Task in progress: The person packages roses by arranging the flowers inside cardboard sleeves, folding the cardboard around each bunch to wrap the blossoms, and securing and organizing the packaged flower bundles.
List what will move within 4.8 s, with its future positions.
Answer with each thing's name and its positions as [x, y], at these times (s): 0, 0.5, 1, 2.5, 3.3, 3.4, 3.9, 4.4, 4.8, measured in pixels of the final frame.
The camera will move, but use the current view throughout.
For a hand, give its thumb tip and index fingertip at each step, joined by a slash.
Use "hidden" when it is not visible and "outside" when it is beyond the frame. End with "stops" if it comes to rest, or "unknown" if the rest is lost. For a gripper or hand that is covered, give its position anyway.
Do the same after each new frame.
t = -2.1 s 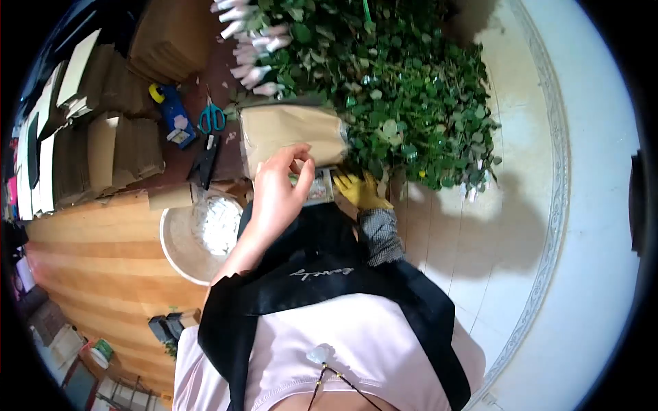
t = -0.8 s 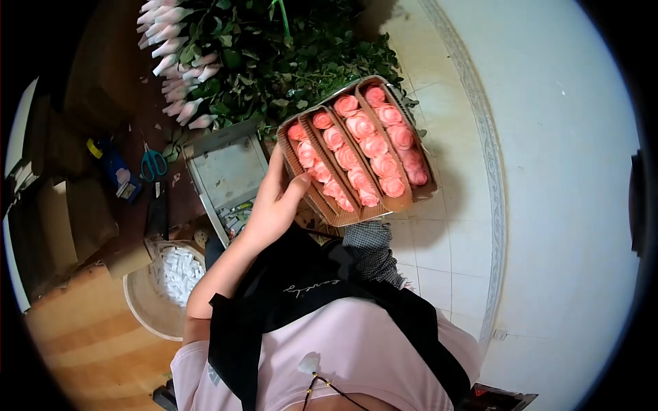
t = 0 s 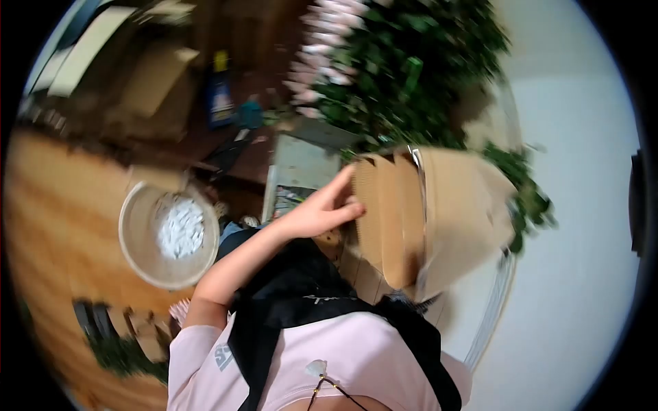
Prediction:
rose bundle in brown cardboard sleeve: [447, 214] [276, 216] [127, 344] [138, 367] [144, 346] stops
rose bundle in brown cardboard sleeve: [144, 334] [144, 334] [144, 334] [144, 334] [144, 334] [126, 331] [129, 321] [129, 328] [129, 328]
rose bundle in black sleeve: [109, 334] [109, 334] [109, 334] [109, 334] [109, 334] [109, 334] [109, 334] [96, 325] [87, 323]
left hand: [357, 205]/[362, 168] [293, 327]/[213, 300] [174, 373]/[157, 367] [157, 349]/[155, 353] [184, 351]/[182, 343] [188, 350]/[183, 342] [189, 344]/[184, 339] [187, 346]/[183, 342] [191, 343]/[187, 339]
right hand: [403, 198]/[395, 190] [211, 215]/[203, 212] [113, 309]/[111, 308] [123, 358]/[123, 355] [131, 340]/[131, 340] [123, 342]/[122, 342] [120, 323]/[120, 319] [116, 338]/[114, 336] [102, 333]/[102, 330]

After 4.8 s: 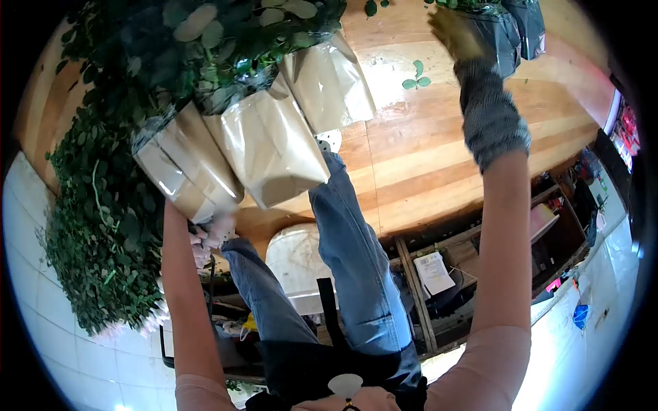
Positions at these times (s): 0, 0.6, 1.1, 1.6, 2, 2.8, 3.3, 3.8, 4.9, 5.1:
rose bundle in black sleeve: [488, 29] [480, 13] stops
long brown cardboard sheet: hidden hidden hidden hidden [341, 349] [344, 349] [332, 347] outside outside outside
left hand: [162, 148]/[174, 140] [201, 340]/[208, 333] [164, 362]/[167, 357] [265, 373]/[262, 368] [313, 353]/[312, 346] [338, 347]/[338, 343] [311, 369]/[311, 365] outside outside outside
right hand: [444, 19]/[438, 12] [359, 284]/[359, 274] [265, 347]/[265, 338] [266, 393]/[272, 388] [285, 408]/[288, 408] [289, 404]/[287, 399] [285, 400]/[289, 399] outside outside outside

